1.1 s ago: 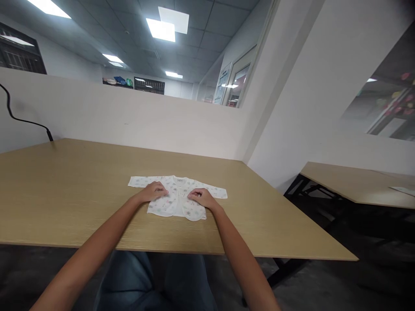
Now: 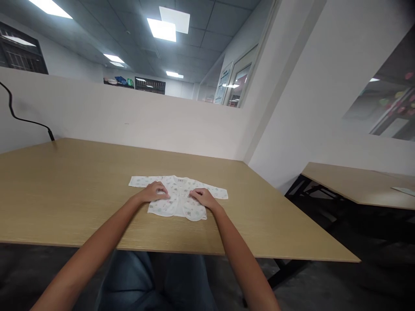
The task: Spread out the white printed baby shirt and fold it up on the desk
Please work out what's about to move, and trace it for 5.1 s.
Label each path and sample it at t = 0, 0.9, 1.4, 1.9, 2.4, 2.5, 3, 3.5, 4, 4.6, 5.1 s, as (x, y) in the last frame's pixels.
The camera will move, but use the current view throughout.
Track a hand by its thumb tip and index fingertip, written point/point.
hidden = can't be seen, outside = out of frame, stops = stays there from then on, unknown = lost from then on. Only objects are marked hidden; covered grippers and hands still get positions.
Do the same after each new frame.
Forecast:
right hand: (190, 193)/(190, 198) (189, 197)/(189, 198) (194, 187)/(189, 197) (189, 196)/(189, 198) (203, 181)/(191, 196) (197, 184)/(191, 196) (205, 180)/(191, 193) (223, 177)/(200, 178) (224, 176)/(200, 170) (215, 175)/(199, 177) (205, 181)/(207, 188)

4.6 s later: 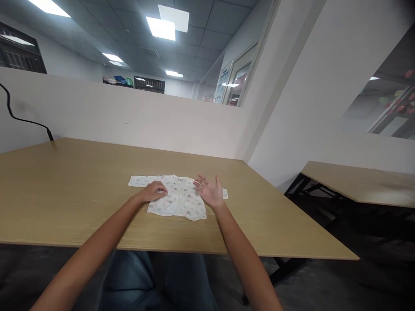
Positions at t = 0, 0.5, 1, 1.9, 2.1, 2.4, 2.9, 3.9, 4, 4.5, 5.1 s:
right hand: (215, 174)/(198, 176) (204, 180)/(206, 187) (196, 189)/(199, 194) stops

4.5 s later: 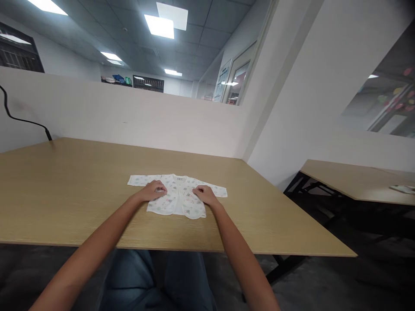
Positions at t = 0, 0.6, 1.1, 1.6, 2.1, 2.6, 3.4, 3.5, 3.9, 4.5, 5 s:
left hand: (166, 193)/(166, 193) (166, 193)/(166, 193) (166, 193)/(166, 193) (153, 180)/(154, 179) (157, 182)/(156, 176) (174, 202)/(176, 192) (175, 189)/(178, 188) stops
right hand: (194, 190)/(197, 196) (194, 190)/(197, 195) (194, 190)/(197, 195) (196, 188)/(195, 186) (199, 185)/(197, 180) (184, 199)/(185, 190) (178, 191)/(181, 191) (178, 191)/(181, 191) (183, 190)/(182, 192) (183, 187)/(183, 189) (181, 186)/(179, 189)

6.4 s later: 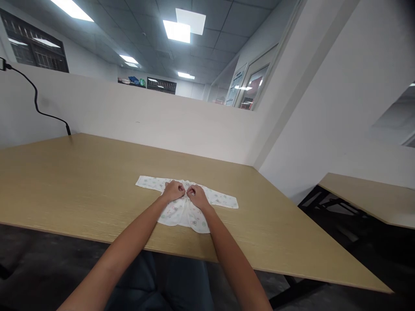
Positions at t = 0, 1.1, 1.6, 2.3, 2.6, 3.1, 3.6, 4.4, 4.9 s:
right hand: (189, 192)/(188, 193) (189, 192)/(188, 193) (193, 191)/(191, 191) (191, 200)/(189, 200) (192, 197)/(191, 200) (190, 200)/(189, 201) stops

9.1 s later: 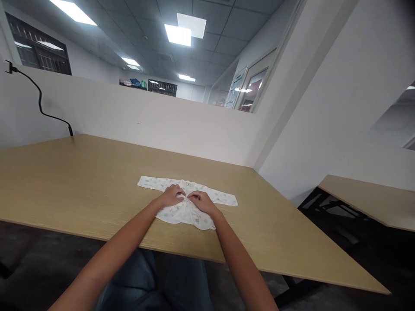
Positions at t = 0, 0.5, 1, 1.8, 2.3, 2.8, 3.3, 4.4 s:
left hand: (182, 198)/(185, 196) (182, 198)/(185, 196) (183, 198)/(185, 196) (183, 198)/(185, 196) (183, 198)/(185, 196) (183, 196)/(184, 194) (184, 209)/(184, 208) (184, 209)/(184, 209)
right hand: (190, 197)/(187, 198) (190, 197)/(187, 198) (190, 197)/(187, 199) (190, 197)/(187, 198) (190, 198)/(187, 198) (191, 198)/(188, 198) (190, 212)/(192, 211) (190, 210)/(188, 209)

